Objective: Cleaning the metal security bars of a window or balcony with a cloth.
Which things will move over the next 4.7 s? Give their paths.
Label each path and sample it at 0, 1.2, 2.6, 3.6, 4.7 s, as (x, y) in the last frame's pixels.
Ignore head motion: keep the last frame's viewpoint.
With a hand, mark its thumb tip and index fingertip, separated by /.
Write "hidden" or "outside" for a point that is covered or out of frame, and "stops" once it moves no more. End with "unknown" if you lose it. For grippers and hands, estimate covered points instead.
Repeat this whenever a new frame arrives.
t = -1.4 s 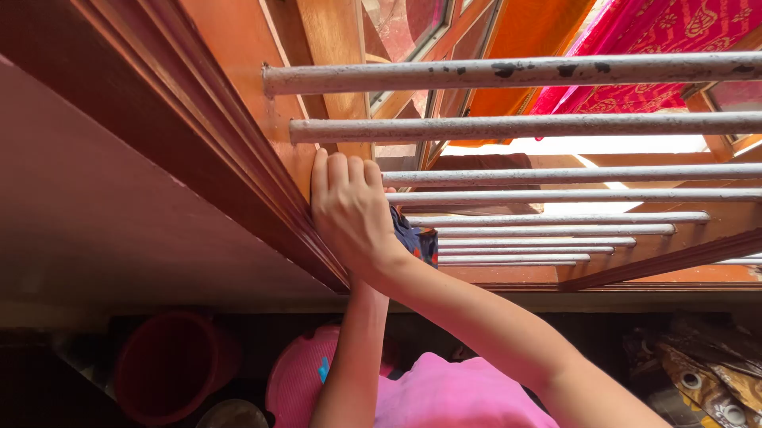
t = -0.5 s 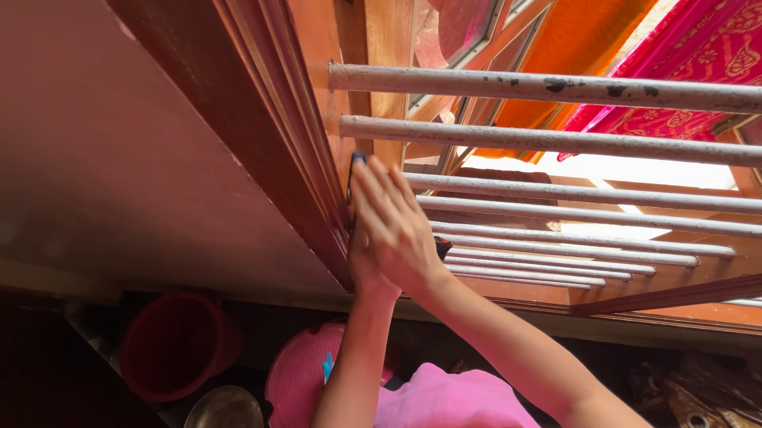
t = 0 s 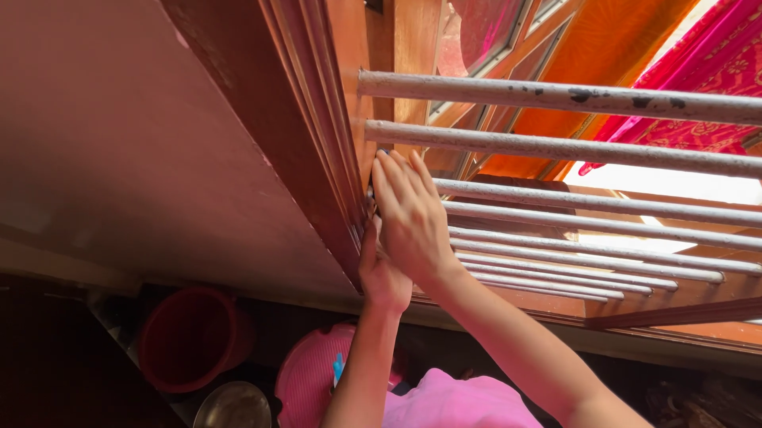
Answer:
navy cloth with red floral print: (371, 204) (440, 246) (423, 267) (449, 268) (462, 242)
left hand: (368, 224)/(380, 195) (361, 234)/(379, 208) (368, 233)/(398, 215) (365, 231)/(398, 203) (380, 225)/(410, 201)
right hand: (380, 207)/(378, 164) (377, 241)/(367, 201) (401, 188)/(396, 171) (430, 210)/(445, 203) (448, 196)/(454, 174)

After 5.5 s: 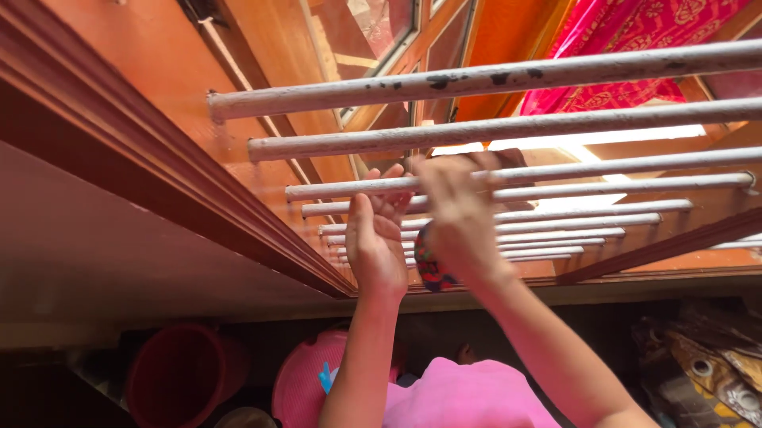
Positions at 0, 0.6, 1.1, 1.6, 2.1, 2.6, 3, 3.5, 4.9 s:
navy cloth with red floral print: (431, 259) (464, 234) (485, 246) (509, 233) (550, 227) (568, 224) (611, 226) (650, 177) (652, 155)
left hand: (356, 198)/(375, 171) (319, 195)/(326, 174) (380, 191)/(392, 170) (422, 187)/(433, 178) (472, 181)/(481, 173) (510, 182)/(521, 176) (538, 185)/(549, 181) (594, 178)/(604, 173) (612, 170)/(622, 164)
right hand: (441, 200)/(422, 158) (505, 182)/(504, 158) (514, 182)/(508, 167) (542, 176)/(539, 158) (574, 170)/(575, 155) (598, 173)/(596, 155) (635, 176)/(637, 157) (663, 176)/(668, 156) (667, 172)/(671, 153)

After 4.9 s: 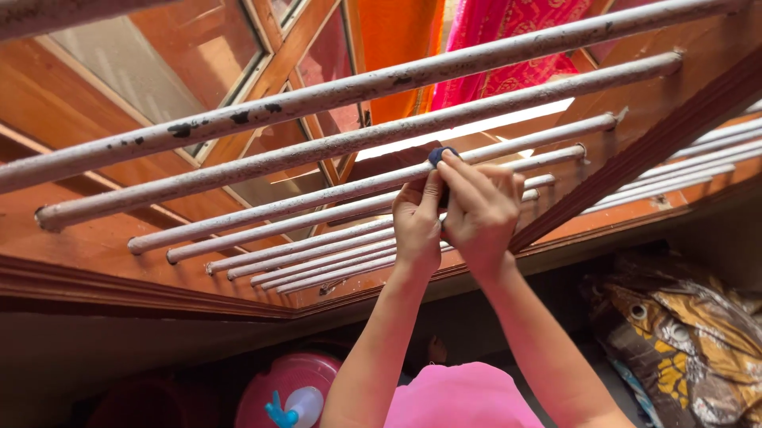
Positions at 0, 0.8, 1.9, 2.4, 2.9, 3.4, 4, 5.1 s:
navy cloth with red floral print: (441, 160) (520, 217) (564, 228) (597, 228) (610, 174) (633, 130) (647, 118) (629, 116)
left hand: (435, 174)/(445, 166) (456, 173)/(467, 174) (496, 166)/(526, 162) (546, 168)/(561, 160) (596, 145)/(596, 131) (600, 159)/(612, 119) (628, 144)/(629, 135) (638, 157)/(629, 116)
right hand: (459, 173)/(451, 158) (569, 149)/(569, 129) (597, 155)/(592, 125) (615, 140)/(613, 113) (620, 160)/(618, 137) (632, 181)/(636, 144) (659, 173)/(658, 141) (706, 158)/(755, 118)

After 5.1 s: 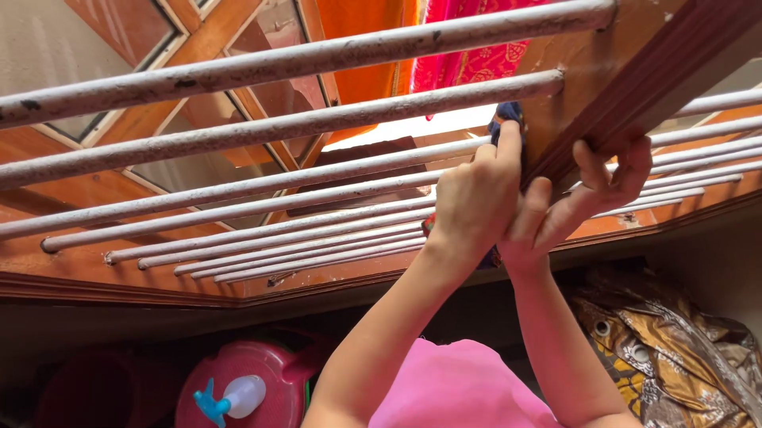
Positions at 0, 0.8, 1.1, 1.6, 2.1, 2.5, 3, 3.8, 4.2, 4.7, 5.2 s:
navy cloth with red floral print: (507, 128) (511, 149) (510, 144) (494, 168) (503, 172) (500, 171) (480, 173) (420, 176) (437, 213) (425, 225) (453, 209)
left hand: (515, 171)/(506, 128) (496, 177)/(500, 136) (493, 168)/(507, 135) (480, 185)/(483, 159) (497, 178)/(502, 158) (502, 184)/(502, 160) (493, 190)/(469, 160) (381, 195)/(368, 175) (383, 193)/(369, 176) (386, 189)/(370, 174) (388, 189)/(372, 174)
right hand: (548, 179)/(591, 142) (520, 213)/(540, 165) (519, 223)/(540, 172) (518, 208)/(544, 159) (523, 213)/(532, 163) (514, 214)/(526, 173) (501, 203)/(510, 171) (437, 193)/(440, 156) (454, 187)/(447, 152) (477, 181)/(471, 168) (483, 188)/(481, 173)

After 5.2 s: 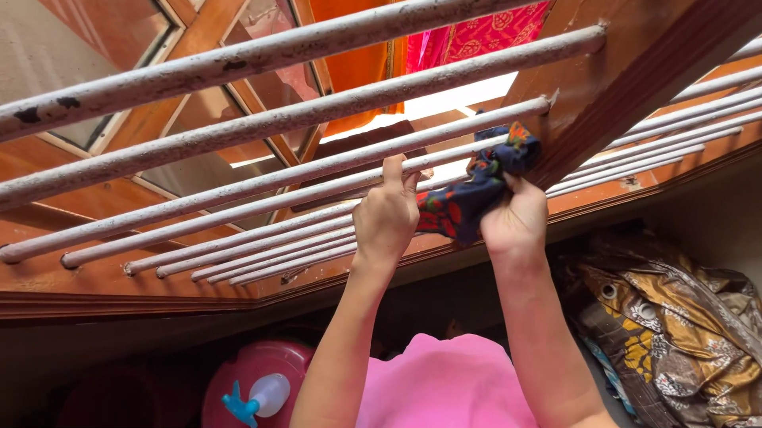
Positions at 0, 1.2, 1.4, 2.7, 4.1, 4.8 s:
navy cloth with red floral print: (479, 188) (468, 186) (453, 204) (444, 216) (464, 169) (407, 187)
left hand: (418, 173)/(400, 160) (436, 209)/(397, 178) (412, 209)/(416, 213) (367, 205)/(373, 179) (371, 205)/(365, 170) (301, 220)/(292, 183)
right hand: (509, 164)/(505, 148) (481, 164)/(475, 145) (481, 192)/(475, 173) (453, 201)/(461, 193) (464, 196)/(460, 146) (398, 207)/(408, 166)

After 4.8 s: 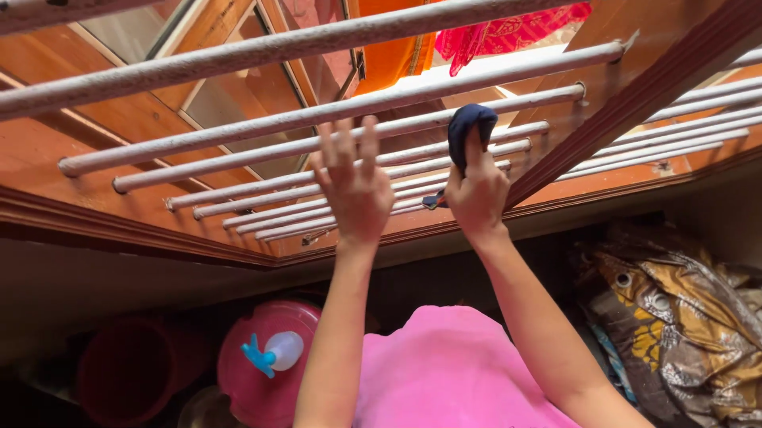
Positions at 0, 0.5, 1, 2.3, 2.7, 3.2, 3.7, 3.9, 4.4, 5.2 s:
navy cloth with red floral print: (468, 140) (429, 139) (384, 147) (343, 155) (366, 148) (307, 158) (245, 165) (259, 163) (233, 171) (109, 200)
left hand: (365, 162)/(368, 119) (353, 160)/(351, 121) (357, 154)/(353, 123) (323, 165)/(308, 133) (255, 171)/(240, 141) (204, 194)/(164, 164) (198, 194)/(161, 166) (198, 195)/(165, 166) (207, 209)/(170, 176) (217, 212)/(204, 189)
right hand: (456, 161)/(473, 118) (423, 159)/(437, 110) (378, 175)/(392, 120) (337, 178)/(347, 130) (368, 173)/(367, 124) (312, 187)/(308, 142) (258, 196)/(239, 148) (271, 195)/(251, 159) (245, 199)/(227, 150) (147, 230)/(98, 187)

